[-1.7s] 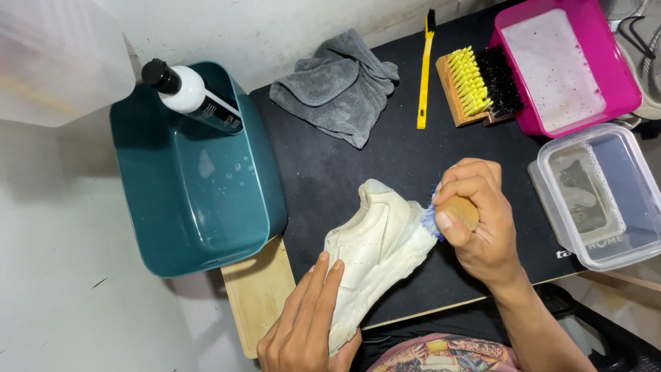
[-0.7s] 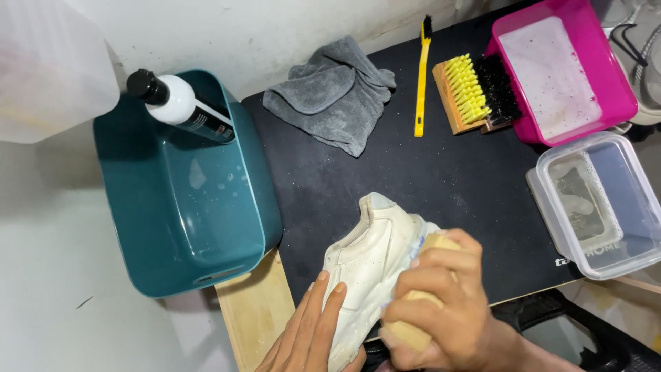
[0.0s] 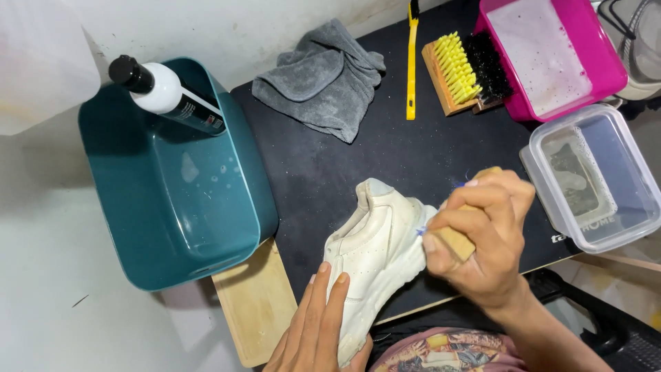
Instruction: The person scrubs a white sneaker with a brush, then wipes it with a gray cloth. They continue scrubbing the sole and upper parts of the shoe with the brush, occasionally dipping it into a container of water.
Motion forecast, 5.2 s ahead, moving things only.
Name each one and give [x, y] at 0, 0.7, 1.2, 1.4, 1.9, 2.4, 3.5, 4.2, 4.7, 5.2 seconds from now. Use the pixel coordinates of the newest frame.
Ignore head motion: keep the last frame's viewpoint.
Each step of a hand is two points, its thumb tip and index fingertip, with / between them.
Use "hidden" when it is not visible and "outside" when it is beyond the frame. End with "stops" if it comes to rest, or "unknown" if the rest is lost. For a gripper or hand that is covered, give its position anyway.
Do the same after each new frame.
wooden brush with blue bristles: [460, 215] [407, 283] [412, 270] [449, 217] [449, 221] [421, 275] [428, 251] [442, 207] [448, 222] [455, 194]
left hand: [355, 325]/[344, 277] [363, 320]/[337, 275] [356, 325]/[337, 277] [362, 330]/[344, 282] [362, 326]/[342, 280] [351, 323]/[334, 277] [356, 320]/[338, 280] [355, 327]/[338, 281] [348, 325]/[331, 273] [351, 321]/[335, 271]
right hand: [426, 232]/[434, 221] [368, 322]/[370, 303] [364, 311]/[371, 288] [405, 229]/[414, 224] [408, 247]/[421, 233] [392, 329]/[392, 309] [392, 289]/[391, 281] [420, 215]/[423, 213] [420, 252]/[429, 246] [419, 216]/[427, 213]

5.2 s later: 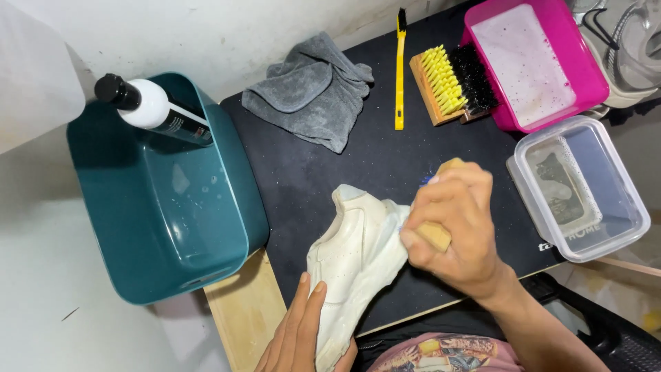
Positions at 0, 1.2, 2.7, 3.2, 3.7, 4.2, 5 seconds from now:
white sneaker: [353, 274] [359, 276] [345, 275] [337, 279] [338, 282] [331, 287] [338, 280]
wooden brush with blue bristles: [436, 207] [431, 209] [375, 297] [368, 300] [368, 302] [369, 292] [389, 268]
left hand: [341, 334]/[323, 285] [347, 338]/[330, 288] [332, 344]/[319, 286] [336, 357]/[311, 291] [336, 351]/[312, 290] [333, 346]/[308, 293] [325, 333]/[316, 290]
right hand: [402, 230]/[410, 225] [409, 211]/[412, 212] [331, 351]/[344, 336] [338, 359]/[333, 343] [335, 348]/[330, 345] [334, 330]/[334, 330] [339, 310]/[350, 298]

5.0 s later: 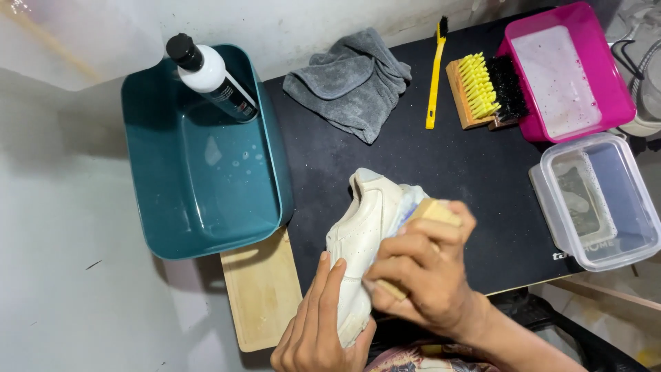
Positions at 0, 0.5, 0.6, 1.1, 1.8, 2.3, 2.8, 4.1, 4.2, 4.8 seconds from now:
wooden brush with blue bristles: [413, 246] [400, 266] [434, 229] [452, 206] [438, 191] [416, 249] [435, 206] [400, 265] [438, 214] [439, 188]
left hand: [344, 304]/[341, 261] [368, 317]/[337, 263] [348, 314]/[342, 265] [355, 319]/[343, 271] [351, 309]/[341, 265] [340, 300]/[330, 258] [341, 308]/[334, 262] [357, 298]/[331, 266] [345, 320]/[334, 267] [353, 321]/[306, 279]
right hand: [362, 282]/[373, 272] [360, 302]/[364, 299] [384, 256]/[390, 252] [405, 225]/[412, 223] [415, 191]/[419, 188] [387, 298]/[387, 285] [397, 239]/[411, 230] [358, 303]/[364, 300] [382, 249]/[394, 239] [398, 210]/[408, 206]

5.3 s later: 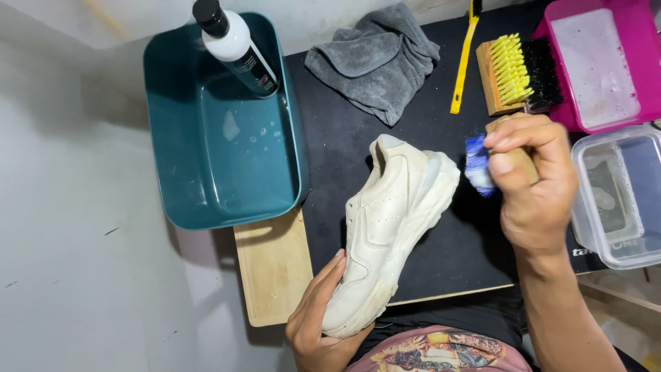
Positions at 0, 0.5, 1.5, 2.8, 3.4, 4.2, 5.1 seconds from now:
white sneaker: [386, 232] [400, 211] [405, 196] [413, 192] [410, 194] [421, 193] [422, 191]
wooden brush with blue bristles: [500, 160] [578, 190] outside [657, 193] [626, 194] hidden [442, 285]
left hand: [374, 300]/[341, 265] [394, 277]/[358, 243] [407, 262]/[368, 244] [416, 260]/[375, 241] [415, 261]/[373, 243] [424, 263]/[386, 244] [404, 271]/[390, 247]
right hand: [498, 151]/[503, 147] [658, 157]/[615, 165] outside [648, 240]/[657, 173] [632, 240]/[622, 179] unknown

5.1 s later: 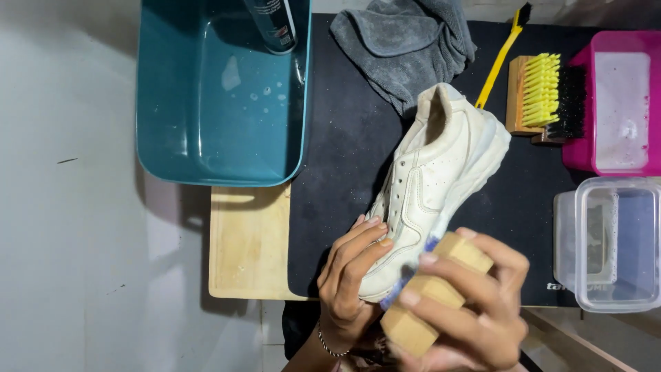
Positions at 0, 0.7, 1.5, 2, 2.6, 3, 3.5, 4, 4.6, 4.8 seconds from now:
white sneaker: [432, 188] [423, 185] [407, 190] [433, 194] [439, 196] [432, 192] [430, 197] [431, 194] [421, 170] [432, 169]
wooden brush with blue bristles: [432, 291] [451, 257] [481, 201] [507, 206] [457, 289] [473, 294] [465, 308] [393, 331] [498, 234] [501, 227]
left hand: [394, 269]/[384, 241] [396, 260]/[383, 242] [385, 184]/[368, 141] [470, 146]/[422, 113] [456, 129]/[480, 103] [453, 131]/[474, 115] [457, 140]/[477, 118] [453, 138]/[472, 119] [424, 91]/[436, 68] [477, 129]/[456, 89]
right hand: [401, 340]/[414, 291] [417, 317]/[438, 265] [465, 236]/[479, 189] [488, 243]/[502, 198] [413, 335]/[443, 302] [484, 309]/[493, 314] [404, 349]/[441, 339] outside [498, 282]/[516, 240] [476, 271]/[513, 233]

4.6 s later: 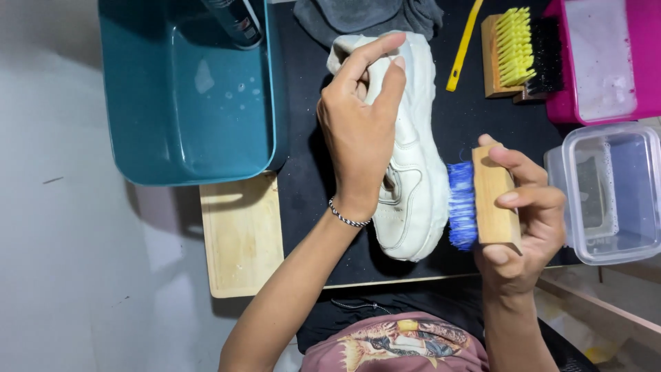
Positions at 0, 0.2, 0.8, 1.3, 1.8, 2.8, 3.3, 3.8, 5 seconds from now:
white sneaker: [401, 147] [411, 144] [415, 145] [410, 145] [401, 143] [401, 146] stops
wooden brush with blue bristles: [483, 200] [486, 193] [436, 279] [462, 258] [473, 239] [446, 266] [469, 230] [441, 265] [457, 257]
left hand: [392, 67]/[401, 42] [450, 97]/[423, 60] [424, 117]/[447, 73] [421, 117]/[441, 67] [414, 114]/[430, 65] [414, 116]/[427, 66] [419, 119]/[432, 65] [424, 122]/[438, 66] [421, 117]/[432, 60]
right hand: [487, 248]/[503, 205] [466, 240]/[499, 198] [401, 311]/[433, 302] [406, 291]/[453, 285] [414, 276]/[457, 270] [398, 296]/[430, 288] [404, 280]/[437, 257] [395, 285]/[412, 269] [416, 290]/[450, 268]

